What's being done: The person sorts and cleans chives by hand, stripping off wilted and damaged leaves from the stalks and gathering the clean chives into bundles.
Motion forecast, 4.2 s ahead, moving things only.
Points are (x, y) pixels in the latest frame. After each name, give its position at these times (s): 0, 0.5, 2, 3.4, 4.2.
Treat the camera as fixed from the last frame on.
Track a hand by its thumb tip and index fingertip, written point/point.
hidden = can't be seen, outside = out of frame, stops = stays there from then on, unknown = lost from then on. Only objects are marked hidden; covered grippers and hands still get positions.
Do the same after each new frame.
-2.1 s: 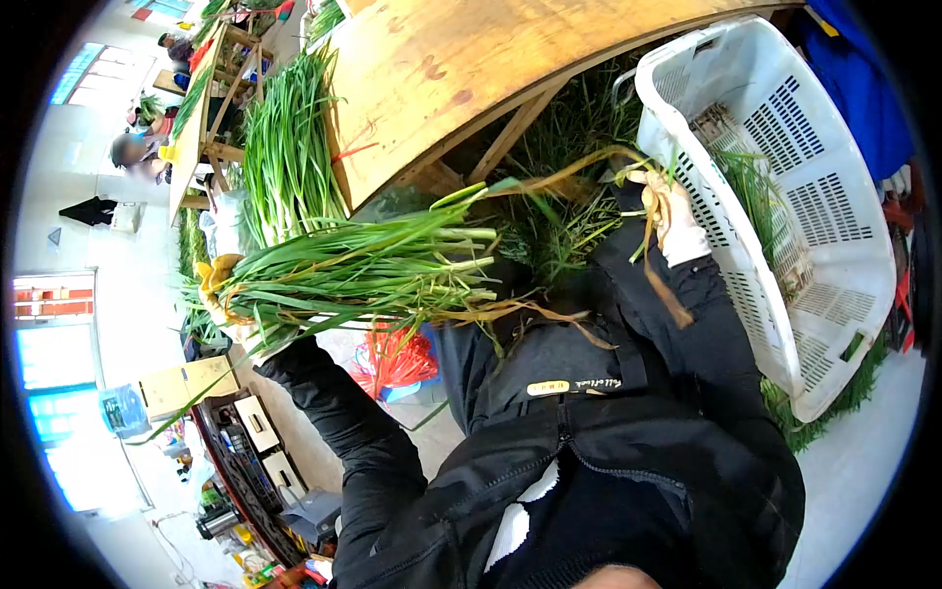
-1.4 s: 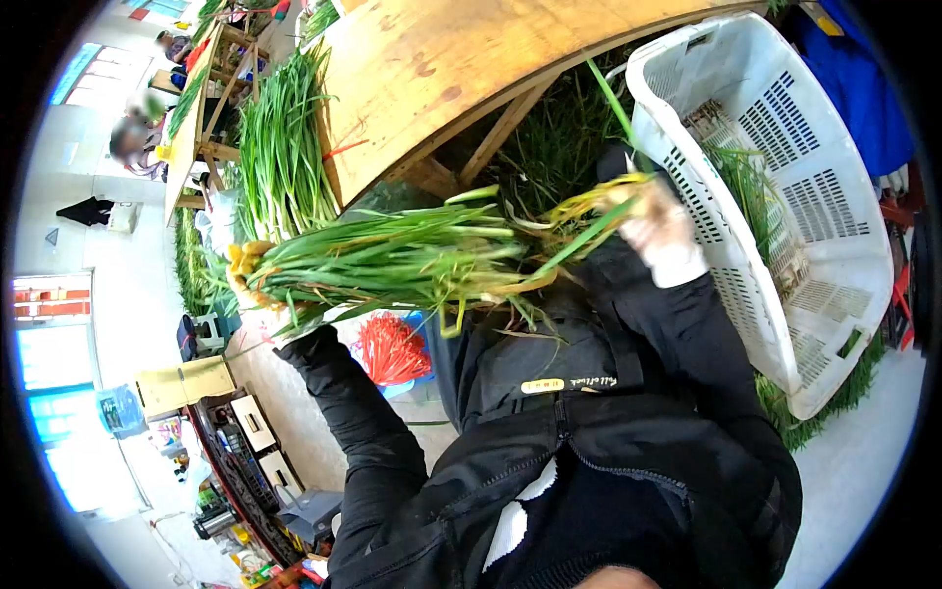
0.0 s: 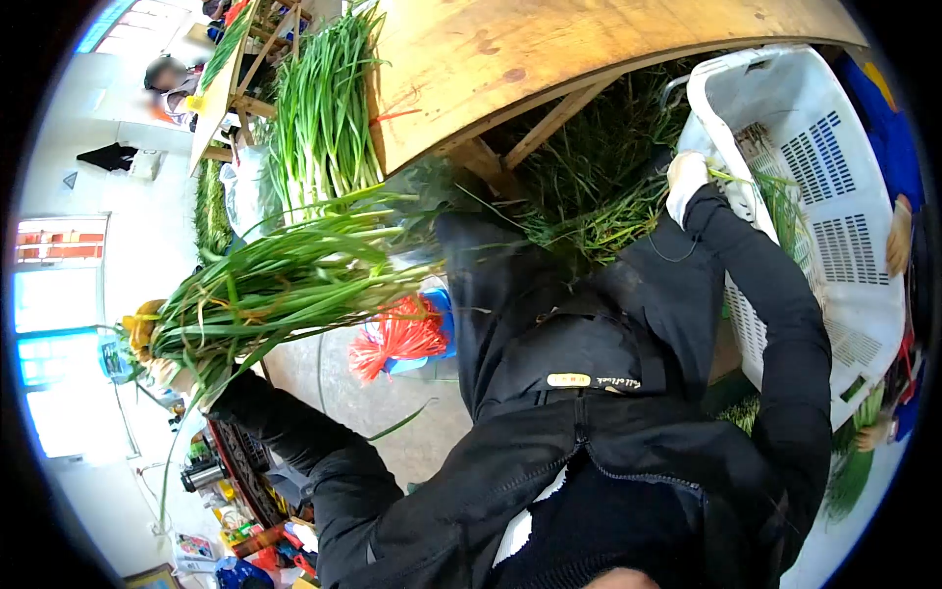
large bunch of chives: (272, 287) (286, 239) (371, 155) (355, 179) (346, 190)
left hand: (142, 334)/(144, 313) (103, 262)/(114, 233) (233, 106)/(256, 86) (177, 171)/(200, 144) (158, 209)/(180, 171)
right hand: (678, 182)/(682, 177) (444, 225)/(446, 248) (661, 239)/(654, 206) (540, 214)/(545, 195) (561, 204)/(526, 198)

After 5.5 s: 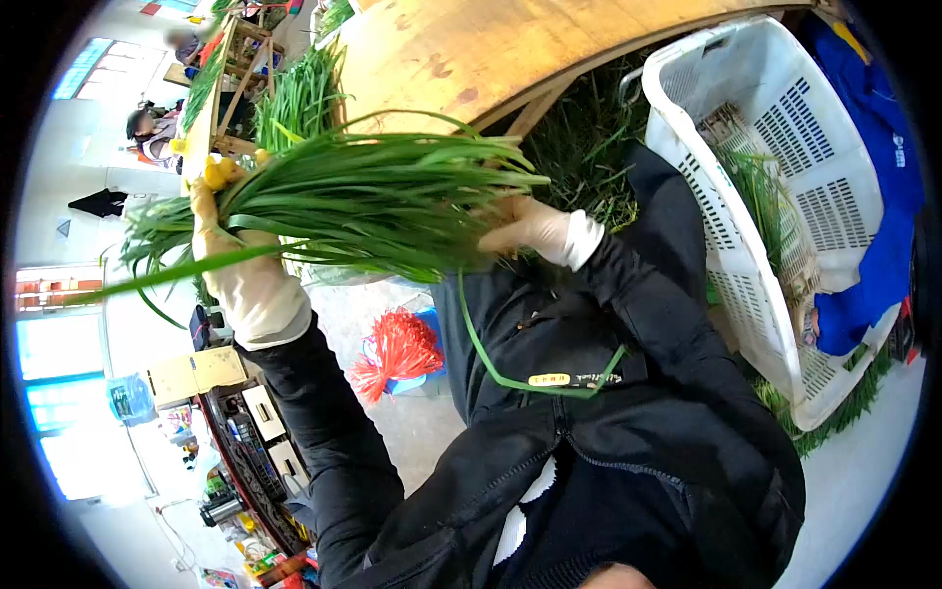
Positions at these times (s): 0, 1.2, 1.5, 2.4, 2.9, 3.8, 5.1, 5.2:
large bunch of chives: (346, 203) (329, 292) (325, 298) (328, 288) (313, 300) (315, 309) (369, 188) (420, 51)
left hand: (192, 192)/(216, 166) (166, 311)/(184, 332) (171, 329)/(180, 342) (191, 326)/(186, 330) (197, 357)/(179, 355) (184, 345)/(187, 355) (324, 96)/(354, 81) (460, 46)/(436, 30)
right hand: (482, 241)/(461, 211) (510, 207)/(494, 213) (596, 210)/(589, 185) (477, 302)/(429, 260) (587, 226)/(576, 217) (510, 225)/(524, 215) (472, 228)/(424, 90) (439, 179)/(429, 86)

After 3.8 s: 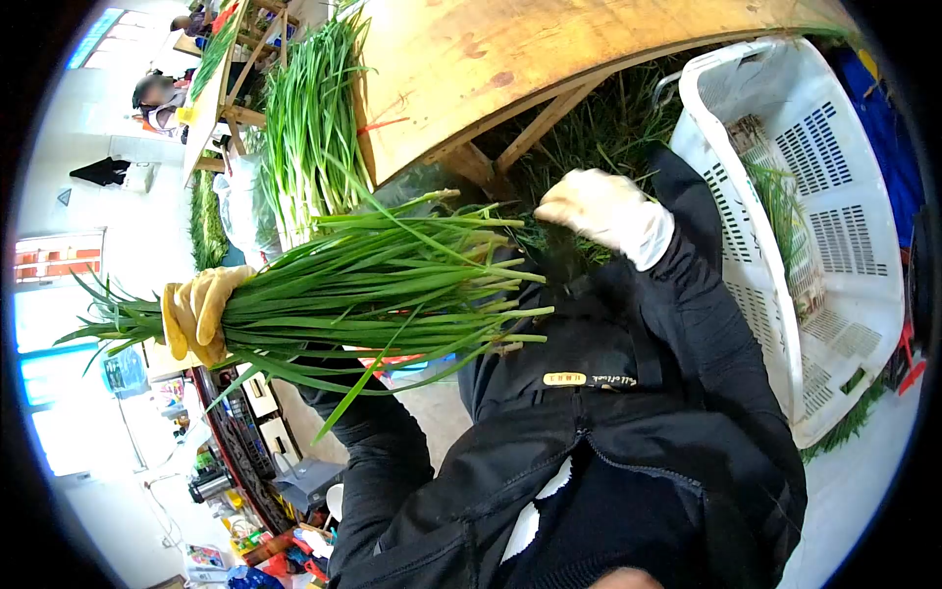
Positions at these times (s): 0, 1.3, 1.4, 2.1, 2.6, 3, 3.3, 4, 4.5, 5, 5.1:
large bunch of chives: (331, 297) (373, 184) (444, 24) (720, 176) (739, 169) (699, 165) (700, 139) (790, 172) (602, 153) (699, 161) (674, 146)
left hand: (182, 335)/(185, 346) (370, 57)/(402, 46) (525, 24)/(494, 4) (589, 236)/(588, 221) (609, 223)/(612, 194) (608, 211)/(614, 209) (544, 189)/(552, 179) (555, 204)/(570, 191) (604, 143)/(607, 125) (618, 224)/(607, 152) (664, 200)/(653, 131)
right hand: (541, 219)/(554, 210) (520, 224)/(474, 66) (487, 166)/(475, 63) (836, 127)/(813, 82) (857, 122)/(843, 82) (814, 90)/(777, 47) (780, 67)/(755, 44) (886, 129)/(865, 94) (646, 105)/(634, 105) (785, 76)/(754, 61) (757, 93)/(727, 68)

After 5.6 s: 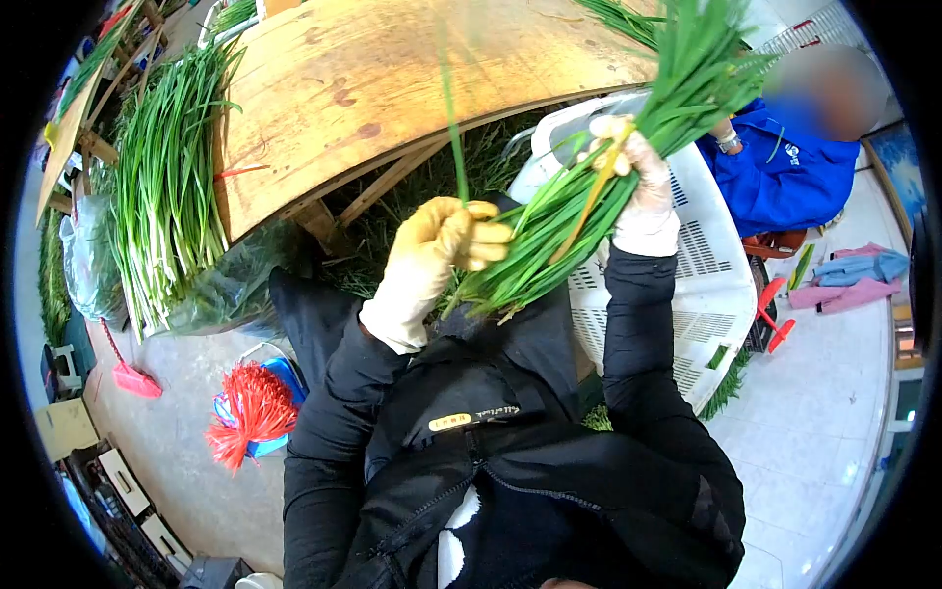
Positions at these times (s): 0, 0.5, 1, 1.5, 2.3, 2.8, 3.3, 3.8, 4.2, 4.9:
large bunch of chives: (589, 199) (572, 199) (609, 214) (550, 135) (463, 45) stops
small bunch of chives: (456, 155) (438, 153) (421, 152) (385, 157) (339, 165) (327, 149) (350, 142) (351, 152) (369, 153) (352, 161)
left hand: (469, 215)/(485, 218) (516, 223)/(519, 191) (424, 195)/(440, 192) unknown
right hand: (629, 141)/(612, 125) (609, 131)/(573, 118) (699, 98)/(637, 67) unknown

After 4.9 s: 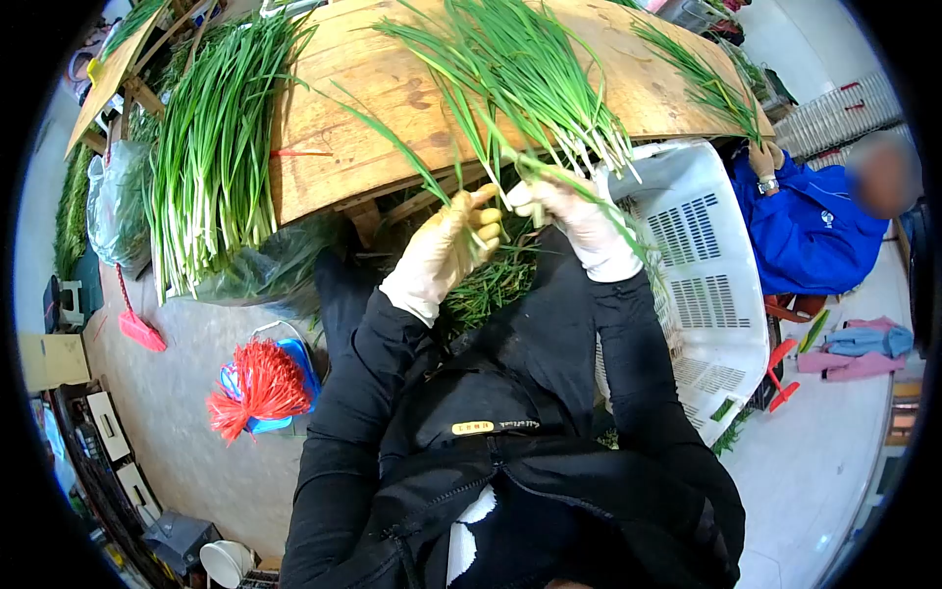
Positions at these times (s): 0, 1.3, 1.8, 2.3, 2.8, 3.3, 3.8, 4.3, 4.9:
small bunch of chives: (427, 169) (409, 173) (461, 184) (409, 176) (432, 139) (433, 133) (412, 62) (472, 155) (455, 155)
left hand: (457, 197)/(492, 196) (440, 224)/(455, 216) (496, 247)/(502, 241) (418, 224)/(462, 220) (474, 177)/(475, 178) (429, 196)/(450, 194) (433, 141)/(462, 128) (483, 227)/(487, 221) (480, 227)/(480, 223)
right hand: (537, 194)/(522, 186) (715, 322)/(706, 311) (510, 252)/(512, 216) (657, 121)/(652, 82) (493, 215)/(493, 198) (528, 224)/(531, 209) (629, 36)/(609, 44) (495, 211)/(501, 237) (506, 121)/(511, 112)

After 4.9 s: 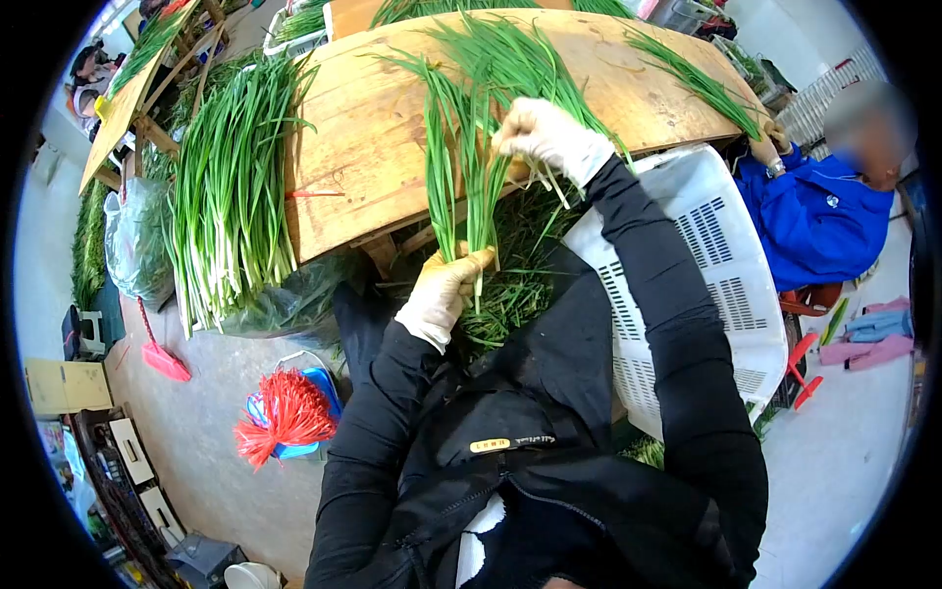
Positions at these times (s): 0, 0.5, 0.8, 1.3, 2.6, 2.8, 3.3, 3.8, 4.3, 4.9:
small bunch of chives: (459, 188) (463, 193) (461, 196) (458, 195) (420, 193) (413, 176) (427, 205) (384, 157) (363, 174) (399, 185)
left hand: (488, 256)/(487, 252) (484, 265)/(483, 259) (483, 264)/(478, 258) (477, 264)/(475, 258) (443, 244)/(453, 227) (438, 233)/(442, 224) (458, 253)/(459, 235) (434, 240)/(435, 219) (430, 219)/(447, 203) (446, 226)/(455, 213)
right hand: (505, 151)/(509, 142) outside (567, 250)/(523, 204) (601, 10)/outside (505, 253)/(509, 271) (474, 261)/(471, 276) (470, 276)/(469, 286) (525, 279)/(547, 280) (546, 201)/(534, 214) (492, 277)/(488, 287)

